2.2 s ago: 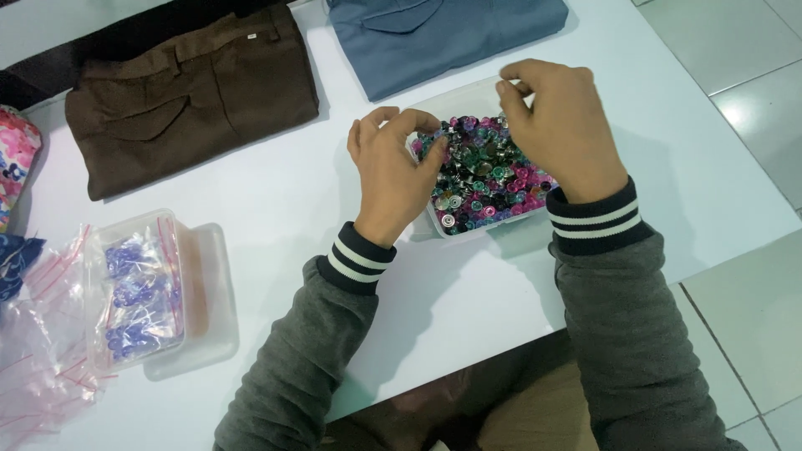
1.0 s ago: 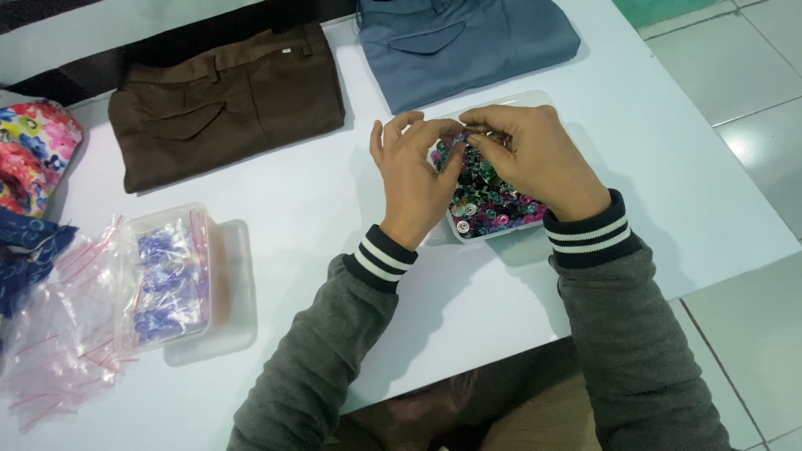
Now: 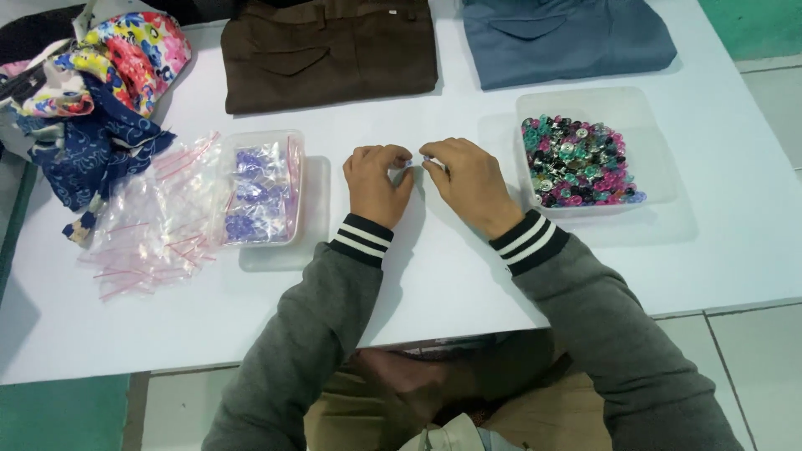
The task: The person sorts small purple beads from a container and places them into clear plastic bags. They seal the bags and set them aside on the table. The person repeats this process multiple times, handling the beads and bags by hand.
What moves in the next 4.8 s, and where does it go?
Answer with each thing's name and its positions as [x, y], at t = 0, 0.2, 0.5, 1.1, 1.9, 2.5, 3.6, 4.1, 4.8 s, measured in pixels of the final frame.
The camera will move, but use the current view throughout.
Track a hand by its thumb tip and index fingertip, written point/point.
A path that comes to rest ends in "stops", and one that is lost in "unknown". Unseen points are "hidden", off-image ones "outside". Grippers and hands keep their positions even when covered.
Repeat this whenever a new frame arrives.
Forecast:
left hand: [407, 173]/[409, 160] [407, 171]/[409, 159] [409, 173]/[409, 158] [439, 154]/[446, 136] [560, 169]/[557, 179] [573, 129]/[591, 131] [558, 100]/[588, 102] [557, 99]/[581, 102] [554, 108]/[580, 110]
right hand: [431, 159]/[422, 152] [425, 165]/[419, 157] [427, 169]/[420, 161] [442, 177]/[451, 167] [690, 66]/[664, 104] [684, 70]/[668, 105] [553, 178]/[567, 164] [591, 162]/[588, 147] [559, 167]/[570, 170]

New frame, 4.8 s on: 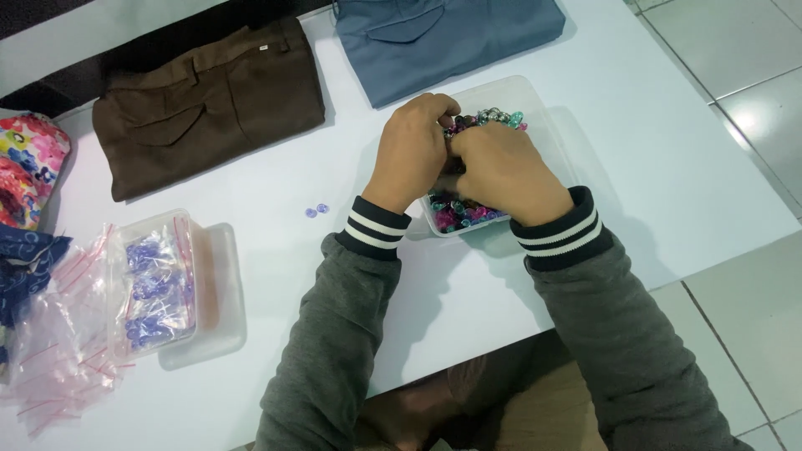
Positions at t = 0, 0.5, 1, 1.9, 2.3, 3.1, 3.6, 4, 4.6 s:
left hand: [428, 117]/[457, 111] [455, 134]/[474, 108] [465, 127]/[467, 112] [455, 139]/[464, 143] [443, 132]/[453, 125] [442, 142]/[450, 132] [433, 137]/[442, 132] [433, 139]/[449, 125] [445, 135]/[456, 122]
right hand: [456, 172]/[468, 173] [485, 117]/[489, 114] [504, 84]/[515, 107] [521, 92]/[510, 71] [487, 116]/[466, 110] [497, 127]/[490, 134] [513, 111]/[494, 111] [505, 111]/[486, 111] [501, 126]/[486, 121]

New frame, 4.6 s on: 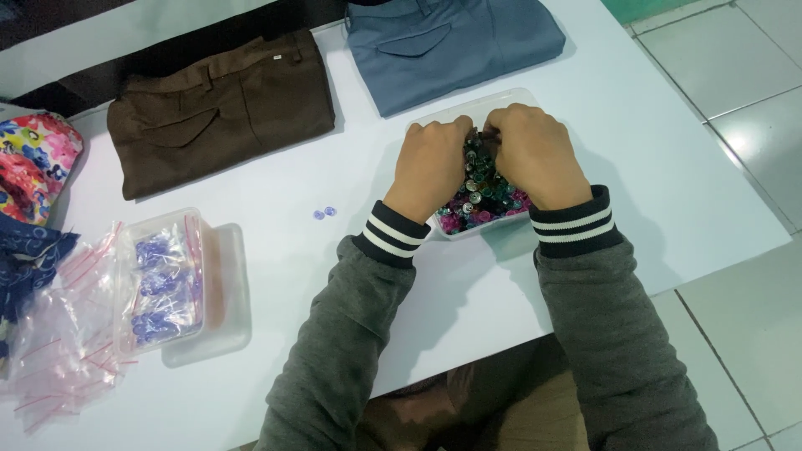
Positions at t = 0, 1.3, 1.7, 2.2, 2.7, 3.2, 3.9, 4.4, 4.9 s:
small purple button: hidden [290, 226] [312, 231] [317, 236] [320, 238] [314, 243] [321, 232] [319, 241] [319, 241]
left hand: [452, 147]/[463, 135] [305, 226]/[302, 214] [323, 232]/[324, 222] [321, 234]/[323, 218] [319, 226]/[320, 212] [323, 235]/[323, 209] [326, 226]/[323, 210] [313, 232]/[314, 217] [339, 248]/[349, 228]
right hand: [506, 141]/[491, 136] [443, 147]/[450, 141] [348, 227]/[342, 217] [346, 232]/[340, 217] [346, 234]/[343, 212] [344, 233]/[341, 208] [348, 229]/[344, 212] [341, 237]/[343, 215] [354, 264]/[339, 254]

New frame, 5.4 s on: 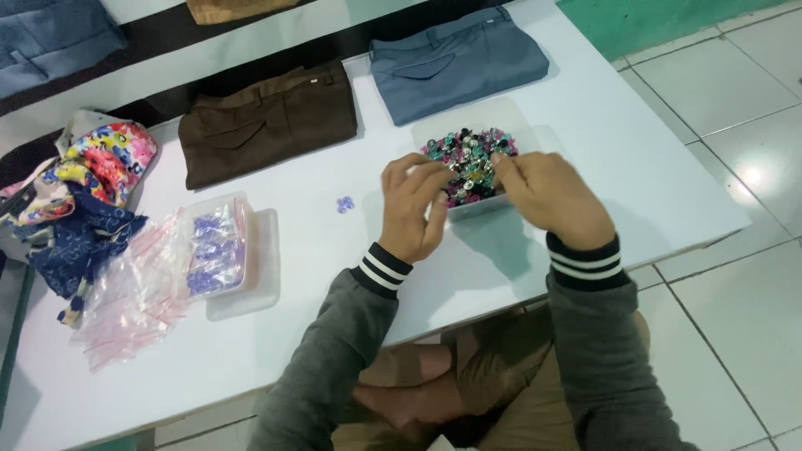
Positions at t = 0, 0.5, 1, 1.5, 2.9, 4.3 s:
left hand: [440, 195]/[459, 176] [469, 197]/[463, 206] [449, 184]/[460, 171] [440, 170]/[454, 162] [459, 153]/[469, 138] [449, 146]/[455, 130]
right hand: [498, 154]/[519, 199] [488, 162]/[515, 208] [531, 136]/[499, 135] [514, 154]/[501, 158] [538, 133]/[512, 138] [495, 165]/[491, 162]

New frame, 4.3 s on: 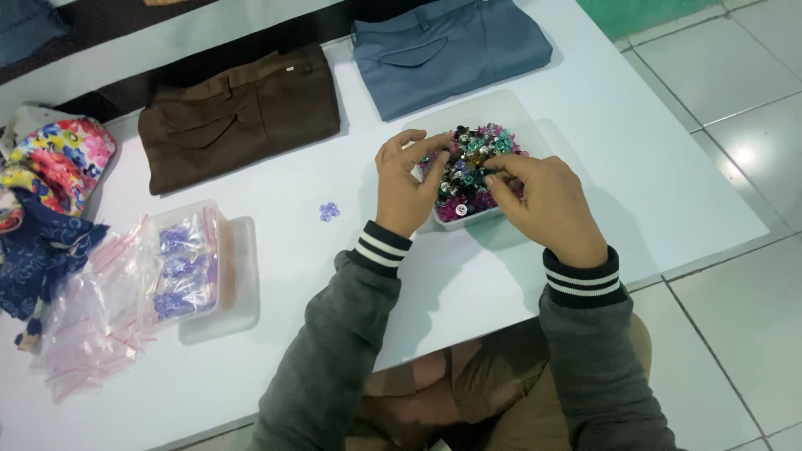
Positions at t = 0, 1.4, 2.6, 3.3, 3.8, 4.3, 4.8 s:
small purple button: hidden hidden hidden hidden [441, 147] [382, 194] [300, 230]
left hand: [443, 154]/[451, 136] [449, 152]/[451, 137] [438, 140]/[439, 129] [440, 144]/[441, 131] [446, 146]/[450, 135] [398, 188]/[394, 181] [314, 229]/[314, 223]
right hand: [495, 178]/[490, 173] [459, 144]/[463, 141] [483, 157]/[475, 149] [470, 145]/[463, 136] [452, 149]/[450, 143] [468, 141]/[469, 141] [407, 190]/[401, 181]

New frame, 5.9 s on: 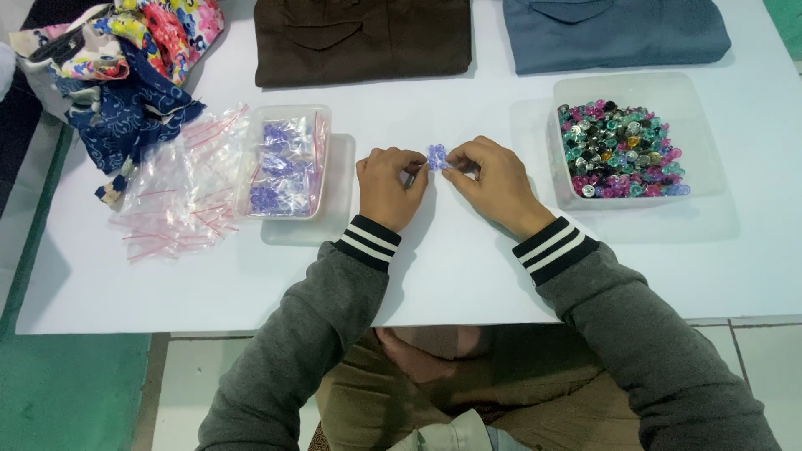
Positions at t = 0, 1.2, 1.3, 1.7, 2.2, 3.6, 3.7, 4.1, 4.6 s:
left hand: [423, 168]/[424, 164] [449, 204]/[441, 218] [454, 209]/[443, 223] [531, 245]/[517, 259] [607, 193]/[636, 178] [605, 134]/[619, 136] [605, 134]/[616, 137] [610, 131]/[619, 125] [616, 135]/[624, 125]
right hand: [453, 172]/[452, 163] [478, 196]/[494, 220] [484, 199]/[498, 225] [545, 251]/[560, 280] [573, 268]/[594, 296] [666, 148]/[653, 131] [662, 146]/[646, 139] [625, 139]/[635, 130] [619, 146]/[627, 132]

